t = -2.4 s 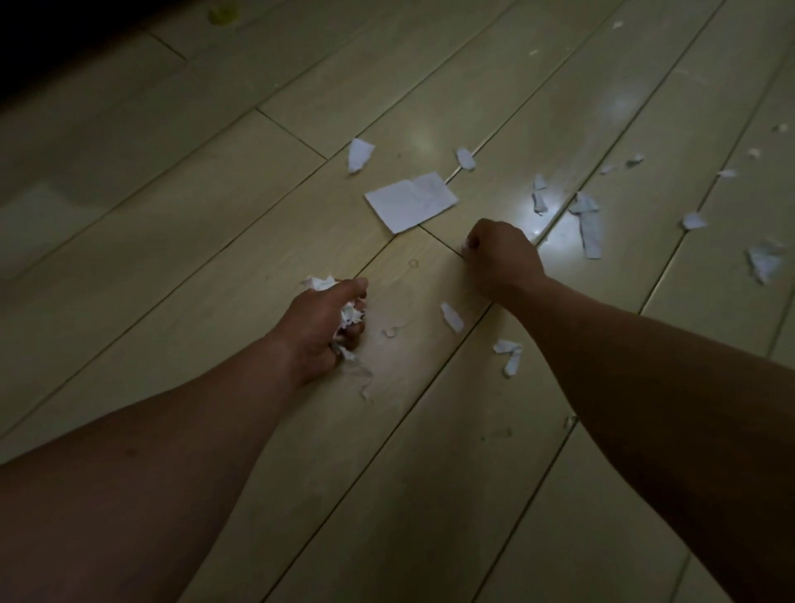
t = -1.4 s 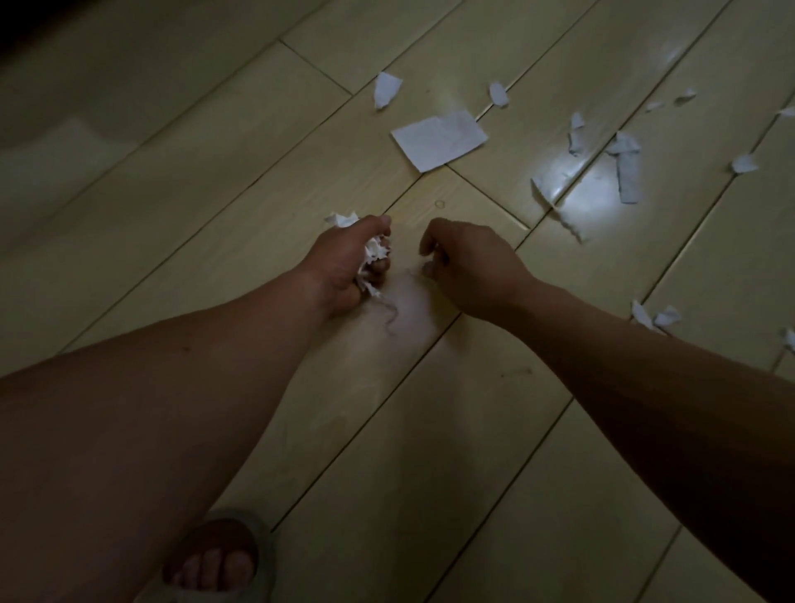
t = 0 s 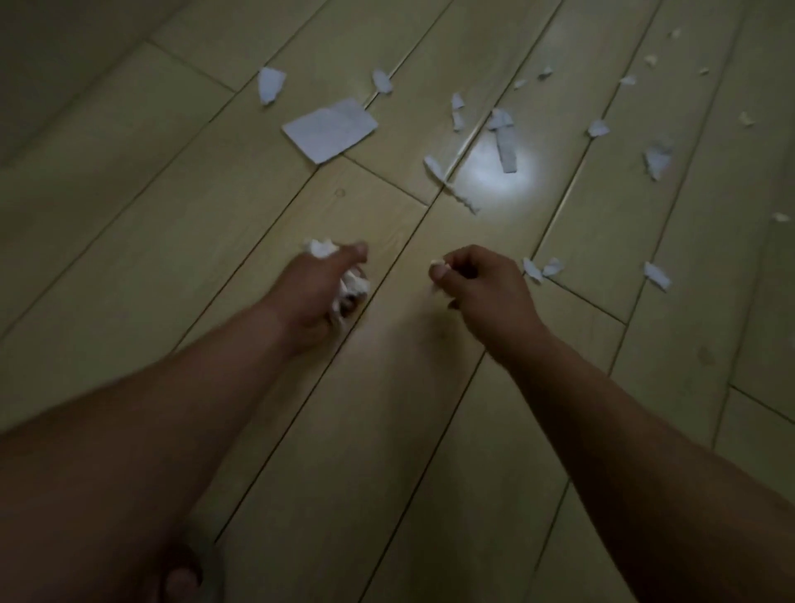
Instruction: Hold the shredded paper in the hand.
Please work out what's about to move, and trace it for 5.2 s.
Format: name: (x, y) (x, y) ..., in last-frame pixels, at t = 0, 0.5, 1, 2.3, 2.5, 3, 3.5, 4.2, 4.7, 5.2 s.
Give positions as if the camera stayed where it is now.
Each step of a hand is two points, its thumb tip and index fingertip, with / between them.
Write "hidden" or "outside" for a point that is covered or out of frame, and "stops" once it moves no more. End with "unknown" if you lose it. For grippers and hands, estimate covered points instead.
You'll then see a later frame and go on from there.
bunch of shredded white paper: (348, 281) (429, 254) (342, 230) (347, 230) (347, 230) (349, 233) (354, 233) (490, 309) (497, 317) (487, 245)
narrow pointed paper scrap: (532, 270) (532, 270) (532, 270) (532, 270) (459, 288) hidden hidden hidden hidden hidden
small bent paper scrap: (553, 267) (553, 267) (523, 260) (484, 290) (474, 284) (519, 277) hidden hidden hidden hidden
left hand: (364, 251)/(361, 265) (442, 217)/(443, 229) (366, 203)/(357, 216) (371, 206)/(362, 218) (371, 208)/(362, 220) (371, 209)/(362, 220) (377, 215)/(368, 225) (510, 265)/(540, 284) (531, 283)/(538, 293) (511, 215)/(500, 227)
right hand: (434, 266)/(435, 271) (477, 254)/(492, 221) (529, 257)/(532, 267) (508, 309)/(497, 296) (475, 306)/(484, 294) (523, 279)/(528, 280) (498, 302)/(507, 307) (512, 285)/(502, 283) (514, 288)/(541, 240) (610, 254)/(628, 246)

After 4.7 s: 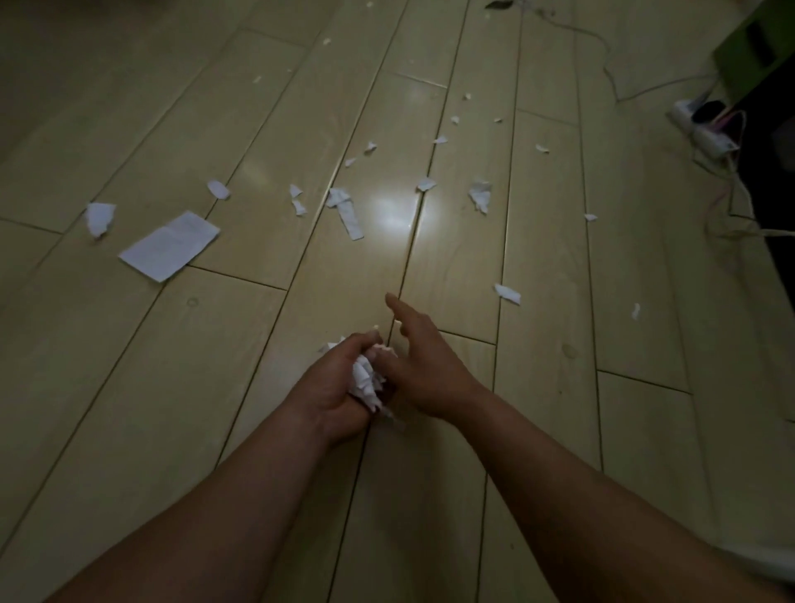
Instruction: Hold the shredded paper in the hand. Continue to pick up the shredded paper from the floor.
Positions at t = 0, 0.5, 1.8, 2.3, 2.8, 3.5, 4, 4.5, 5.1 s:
bunch of shredded white paper: (365, 379) (347, 311) (109, 304) (115, 308) (112, 304) (190, 287) (120, 225) (153, 243) (182, 255)
large rectangular paper piece: (169, 245) (169, 245) (169, 245) (169, 245) (156, 282) hidden hidden hidden hidden
left hand: (385, 340)/(398, 344) (360, 279)/(353, 292) (110, 292)/(104, 309) (118, 295)/(104, 310) (113, 287)/(107, 308) (194, 250)/(224, 264) (118, 190)/(140, 212) (165, 241)/(156, 248) (187, 260)/(179, 262)
right hand: (370, 349)/(387, 297) (454, 289)/(470, 277) (96, 222)/(107, 226) (112, 207)/(93, 190) (154, 264)/(156, 268) (177, 274)/(173, 279) (81, 202)/(91, 209) (196, 187)/(210, 180) (210, 202)/(217, 197)

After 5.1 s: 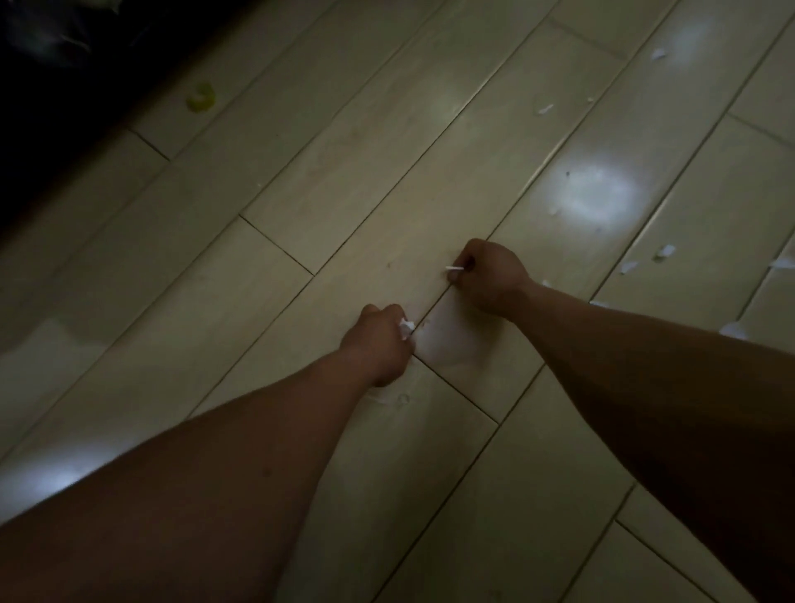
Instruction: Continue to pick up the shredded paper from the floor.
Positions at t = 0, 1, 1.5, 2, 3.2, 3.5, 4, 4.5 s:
bunch of shredded white paper: (406, 328) (458, 316) (438, 324) (448, 309) (478, 323) (479, 321) (550, 340) (530, 312)
long flat paper strip: (600, 343) (600, 343) (600, 343) hidden (603, 326) (580, 339) (553, 340) hidden
left hand: (410, 338)/(400, 332) (476, 277)/(494, 300) (455, 296)/(458, 300) (473, 307)/(463, 307) (503, 314)/(498, 317) (503, 315)/(498, 316) (569, 289)/(601, 337) (546, 288)/(546, 311)
right hand: (450, 273)/(459, 271) (476, 296)/(465, 290) (448, 320)/(501, 281) (543, 310)/(543, 282) (596, 336)/(618, 308) (584, 327)/(584, 323) (541, 329)/(537, 323) (580, 335)/(586, 321)

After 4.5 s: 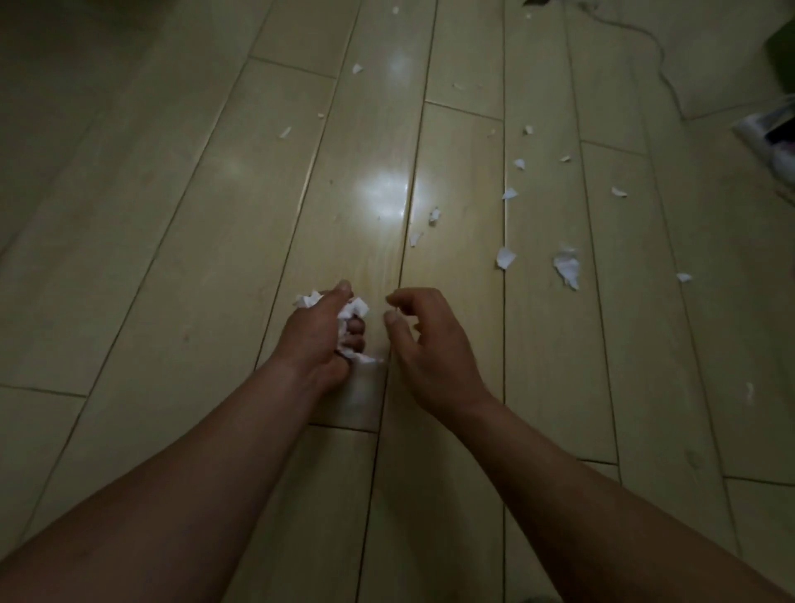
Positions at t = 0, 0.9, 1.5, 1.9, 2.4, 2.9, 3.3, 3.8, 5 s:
bunch of shredded white paper: (347, 315) (400, 295) (499, 289) (420, 247) (619, 267) (633, 347) (634, 349) (636, 354) (643, 349)
crumpled paper scrap: (568, 269) (545, 249) hidden hidden hidden hidden hidden hidden hidden
left hand: (351, 286)/(356, 307) (415, 280)/(412, 298) (529, 257)/(542, 263) (434, 239)/(430, 243) (641, 281)/(632, 280) (628, 347)/(641, 336) (628, 348)/(640, 334) (627, 350)/(636, 338) (643, 349)/(643, 332)
right hand: (392, 313)/(392, 298) (542, 252)/(541, 260) (516, 283)/(514, 278) (560, 307)/(558, 305) (626, 383)/(632, 353) (676, 381)/(681, 362) (758, 387)/(754, 395) (683, 270)/(690, 264) (632, 262)/(634, 257)

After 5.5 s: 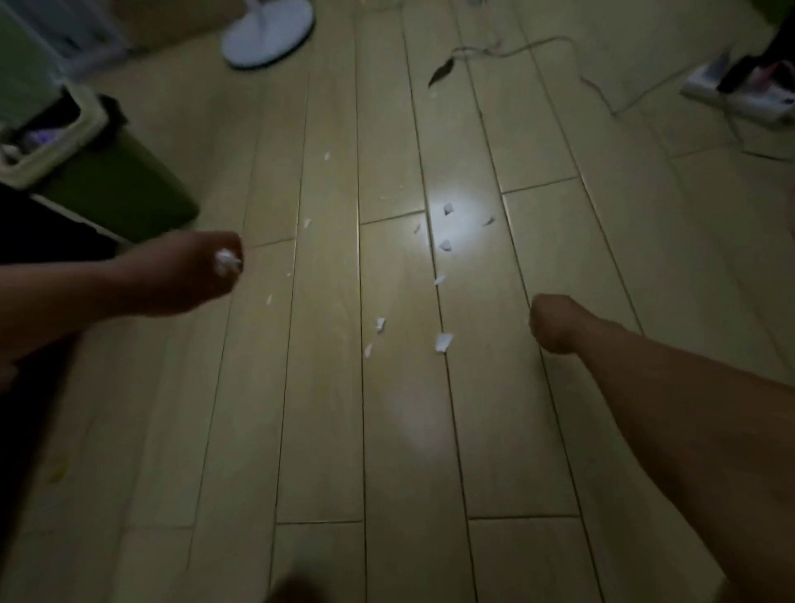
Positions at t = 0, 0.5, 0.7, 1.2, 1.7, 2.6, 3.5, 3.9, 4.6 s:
bunch of shredded white paper: (226, 262) (361, 335) (382, 349) (343, 342) (323, 341) (317, 363) (333, 345) (350, 287) (380, 273)
left hand: (236, 280)/(235, 277) (380, 337)/(374, 342) (388, 316)/(398, 330) (342, 315)/(355, 316) (333, 321)/(325, 330) (325, 343)/(316, 356) (334, 310)/(350, 313) (348, 258)/(363, 274) (381, 243)/(389, 264)
right hand: (537, 323)/(543, 326) (461, 320)/(460, 330) (397, 316)/(395, 322) (341, 320)/(350, 315) (433, 348)/(439, 333) (364, 347)/(364, 340) (327, 324)/(327, 321) (341, 283)/(352, 281) (389, 263)/(392, 270)

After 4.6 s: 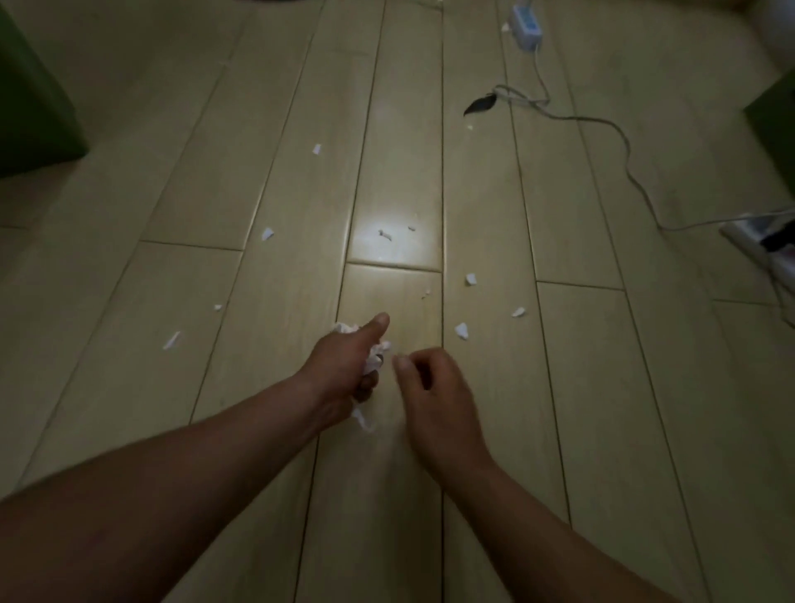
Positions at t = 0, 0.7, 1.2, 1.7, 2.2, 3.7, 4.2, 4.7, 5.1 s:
bunch of shredded white paper: (371, 356) (391, 349) (398, 335) (386, 336) (396, 388) (380, 405) (435, 409) (389, 344) (387, 342)
left hand: (387, 314)/(386, 342) (409, 339)/(386, 347) (419, 338)/(394, 342) (390, 309)/(394, 318) (395, 356)/(401, 371) (394, 376)/(389, 389) (439, 363)/(466, 377) (389, 308)/(388, 331) (391, 306)/(384, 331)
right hand: (401, 358)/(401, 368) (471, 397)/(505, 382) (472, 398)/(503, 379) (519, 309)/(524, 285) (510, 315)/(524, 326) (442, 382)/(442, 368) (448, 378)/(446, 383) (462, 327)/(467, 308) (482, 285)/(485, 289)

